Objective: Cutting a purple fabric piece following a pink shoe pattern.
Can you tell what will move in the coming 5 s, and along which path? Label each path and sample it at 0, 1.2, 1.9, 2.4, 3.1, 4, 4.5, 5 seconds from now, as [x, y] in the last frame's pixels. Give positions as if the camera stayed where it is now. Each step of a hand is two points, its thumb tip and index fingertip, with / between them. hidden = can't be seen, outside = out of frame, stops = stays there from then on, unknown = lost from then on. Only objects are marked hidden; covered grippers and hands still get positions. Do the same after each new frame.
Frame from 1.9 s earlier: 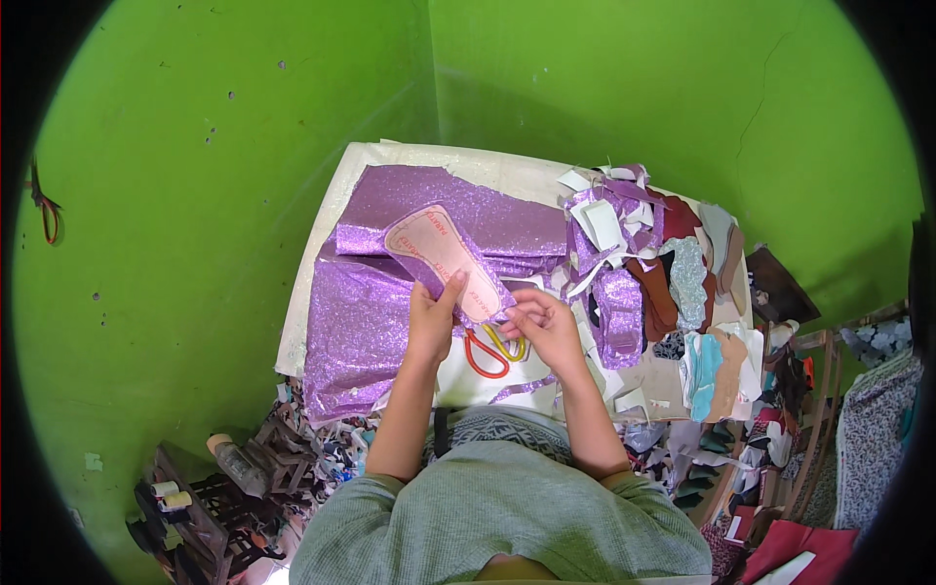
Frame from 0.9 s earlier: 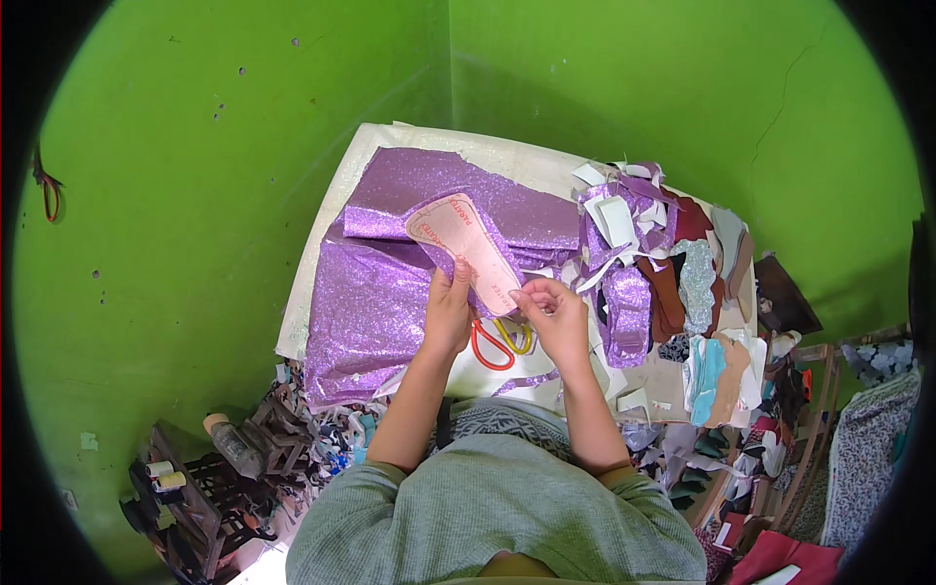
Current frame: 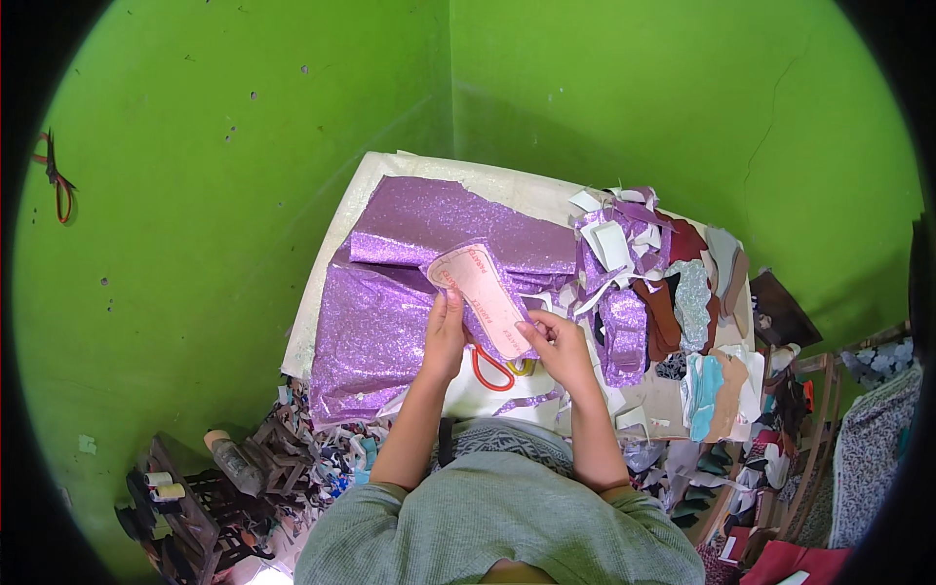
pink shoe pattern with purple glitter fabric piece: [481, 297] [474, 295] [418, 275] [402, 278] [390, 267] [431, 276] [432, 280] [433, 288]
scissors with orange and yellow handles: [491, 355] [491, 355] [486, 343] [483, 344] [552, 336] [526, 335] [531, 339] [536, 342]
left hand: [455, 289]/[468, 283] [485, 312]/[473, 297] [439, 291]/[419, 280] [428, 293]/[404, 283] [437, 278]/[403, 278] [486, 278]/[445, 280] [489, 282]/[460, 271] [489, 285]/[470, 270]
right hand: [522, 327]/[524, 321] [510, 325]/[514, 321] [492, 378]/[502, 352] [496, 363]/[502, 337] [545, 362]/[538, 355] [528, 357]/[510, 361] [544, 364]/[512, 369] [533, 361]/[508, 370]

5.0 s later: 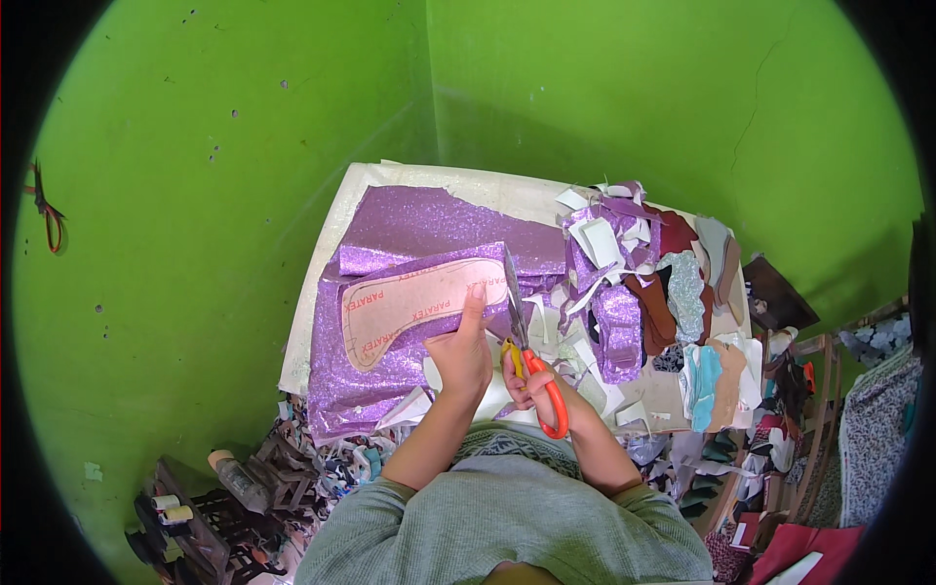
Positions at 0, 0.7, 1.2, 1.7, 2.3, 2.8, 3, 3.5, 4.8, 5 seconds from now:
scissors with orange and yellow handles: [525, 348] [527, 349] [533, 348] [529, 348] [526, 350] [526, 349] [528, 348] [539, 346] [541, 361] [539, 363]
left hand: [477, 292]/[457, 278] [481, 296]/[461, 278] [488, 299]/[468, 280] [485, 300]/[467, 283] [483, 302]/[466, 286] [483, 304]/[463, 287] [486, 306]/[466, 289] [489, 306]/[479, 291] [478, 312]/[467, 300] [478, 312]/[469, 300]
right hand: [525, 365]/[502, 375] [523, 368]/[507, 379] [543, 369]/[514, 374] [534, 374]/[514, 376] [540, 374]/[512, 377] [533, 372]/[511, 378] [534, 372]/[516, 379] [543, 368]/[526, 375] [542, 387]/[532, 389] [548, 382]/[531, 389]

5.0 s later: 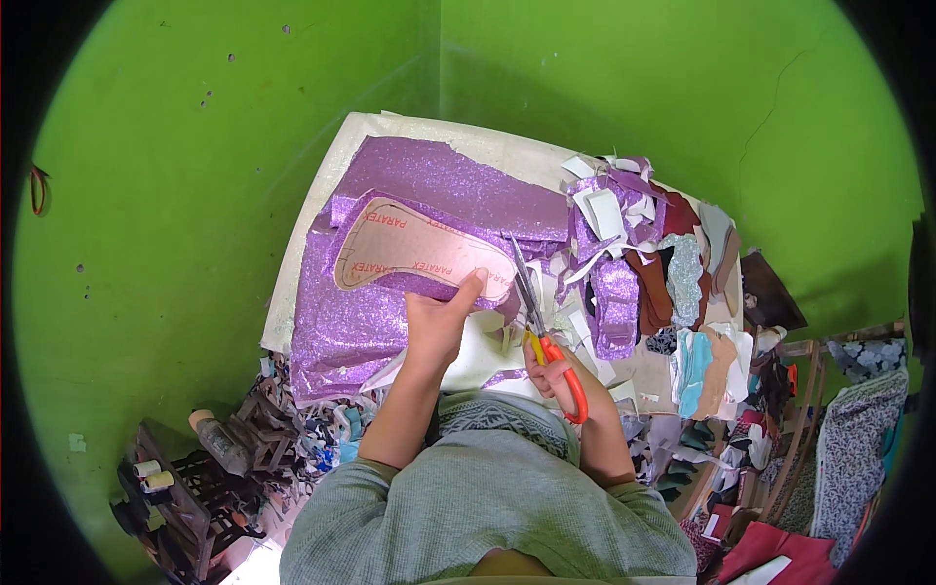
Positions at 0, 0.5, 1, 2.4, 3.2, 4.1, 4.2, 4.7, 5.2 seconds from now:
pink shoe pattern with purple glitter fabric piece: [421, 250] [420, 254] [422, 256] [438, 243] [447, 244] [458, 258] [458, 257] [461, 262] [466, 267]
left hand: [481, 274]/[471, 261] [482, 277]/[477, 263] [485, 282]/[475, 266] [490, 287]/[477, 264] [491, 291]/[463, 270] [494, 306]/[462, 282] [498, 309]/[467, 283] [488, 320]/[468, 281] [490, 319]/[469, 295]
right hand: [551, 356]/[528, 361] [554, 363]/[529, 357] [545, 375]/[531, 362] [568, 374]/[542, 378] [565, 372]/[540, 379] [552, 370]/[541, 379] [554, 369]/[541, 379] [560, 373]/[538, 378] [548, 367]/[526, 371]

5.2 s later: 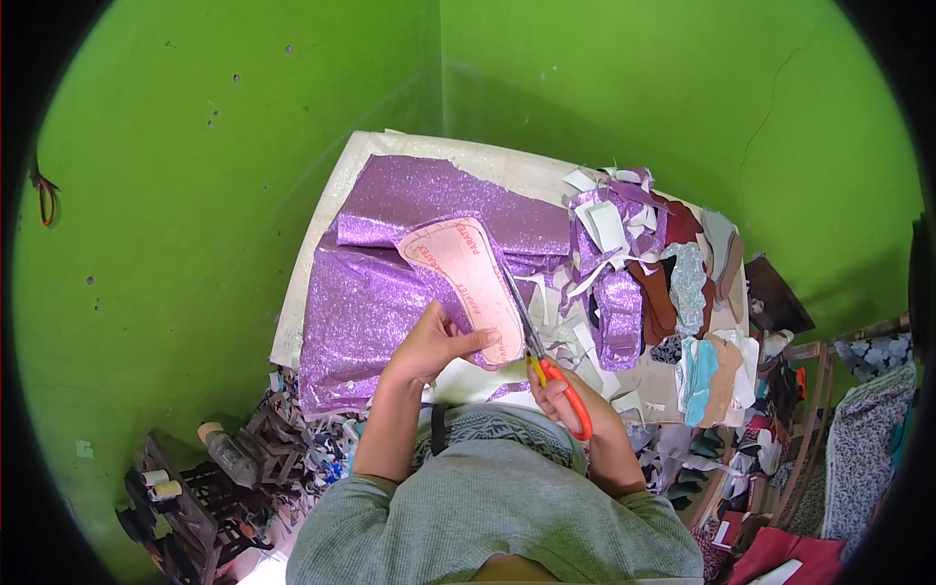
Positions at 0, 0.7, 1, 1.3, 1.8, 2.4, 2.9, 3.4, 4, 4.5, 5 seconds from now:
pink shoe pattern with purple glitter fabric piece: [468, 282] [469, 274] [473, 275] [462, 269] [451, 271] [504, 302] [509, 302] [505, 289] [503, 294] [490, 301] [461, 286]
scissors with orange and yellow handles: [538, 357] [542, 352] [544, 352] [544, 347] [526, 332] [548, 359] [548, 359] [548, 359] [548, 359] [548, 359] [525, 346]
left hand: [492, 332]/[472, 309] [493, 321]/[477, 294] [499, 321]/[481, 295] [487, 314]/[470, 291] [473, 310]/[460, 291] [514, 348]/[501, 290] [521, 345]/[511, 296] [516, 314]/[510, 284] [513, 317]/[505, 293] [500, 305]/[497, 289] [471, 290]/[461, 274]
right hand: [549, 377]/[529, 382] [542, 379]/[533, 382] [543, 382]/[534, 380] [547, 369]/[543, 368] [519, 342]/[541, 332] [537, 297]/[522, 289] [540, 295]/[529, 296] [538, 306]/[534, 293] [533, 315]/[536, 299] [528, 318]/[529, 309] [521, 356]/[543, 334]

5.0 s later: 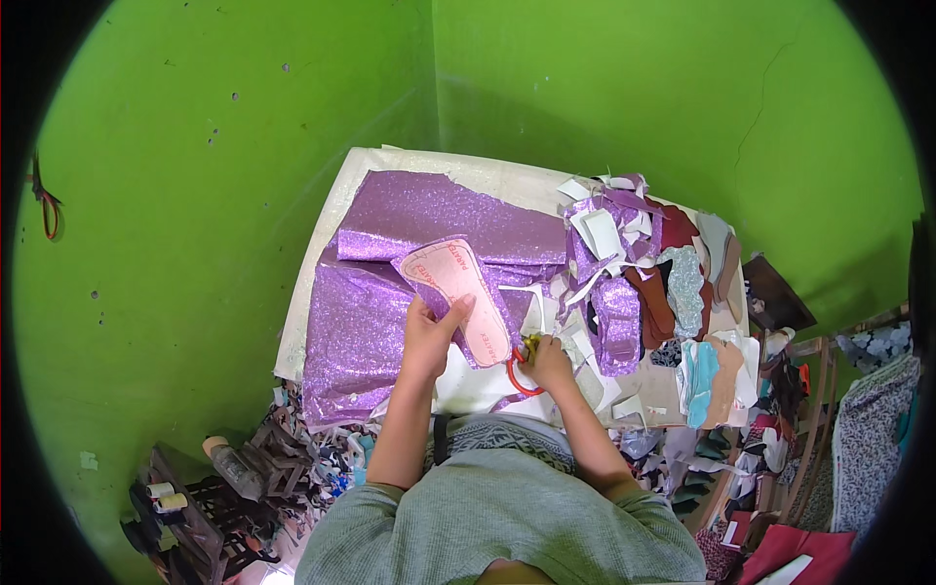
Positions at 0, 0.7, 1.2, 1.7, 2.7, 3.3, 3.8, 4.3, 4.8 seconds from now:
pink shoe pattern with purple glitter fabric piece: [459, 297] [436, 291] [428, 294] [424, 294] [444, 307] [446, 305] [448, 305] [451, 307] [455, 308]
scissors with orange and yellow handles: [525, 354] [557, 326] [522, 375] [547, 375] [515, 364] stops
left hand: [469, 301]/[459, 285] [447, 293]/[437, 277] [435, 297]/[423, 282] [431, 295]/[420, 280] [451, 310]/[435, 292] [453, 306]/[440, 291] [457, 305]/[445, 288] unknown
right hand: [521, 364]/[543, 342] [545, 361]/[540, 342] [535, 394]/[523, 390] [560, 376]/[544, 394] [528, 385]/[510, 387] [533, 376]/[511, 387] [532, 381]/[521, 393] [521, 384]/[520, 391] [533, 381]/[521, 393]

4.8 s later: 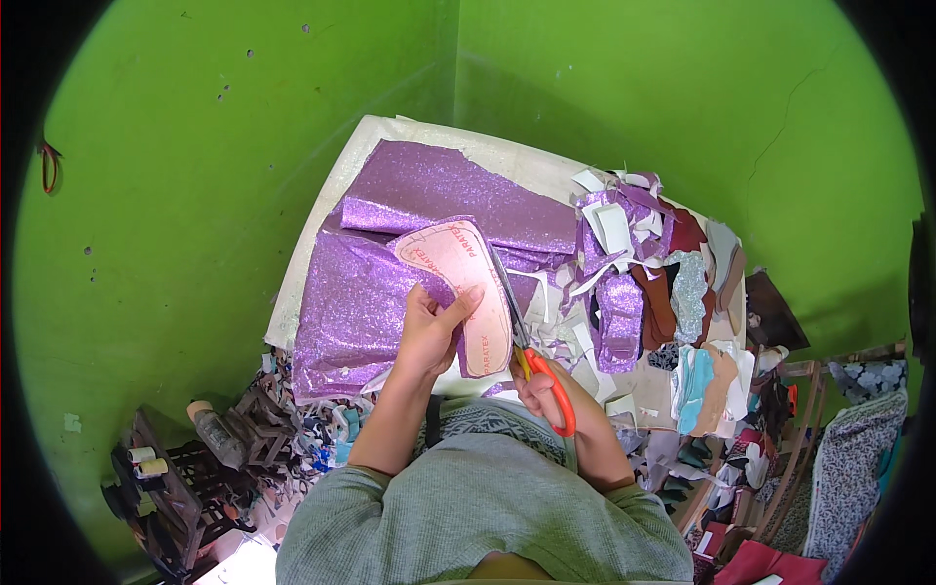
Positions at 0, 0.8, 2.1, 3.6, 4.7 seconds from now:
pink shoe pattern with purple glitter fabric piece: [464, 288] [469, 293] [456, 292] hidden [436, 285]
scissors with orange and yellow handles: [524, 345] [526, 338] [522, 321] [523, 322] [532, 340]
right hand: [540, 372]/[522, 382] [538, 361]/[520, 376] [526, 333]/[542, 320] [527, 343]/[546, 326] [572, 382]/[526, 360]

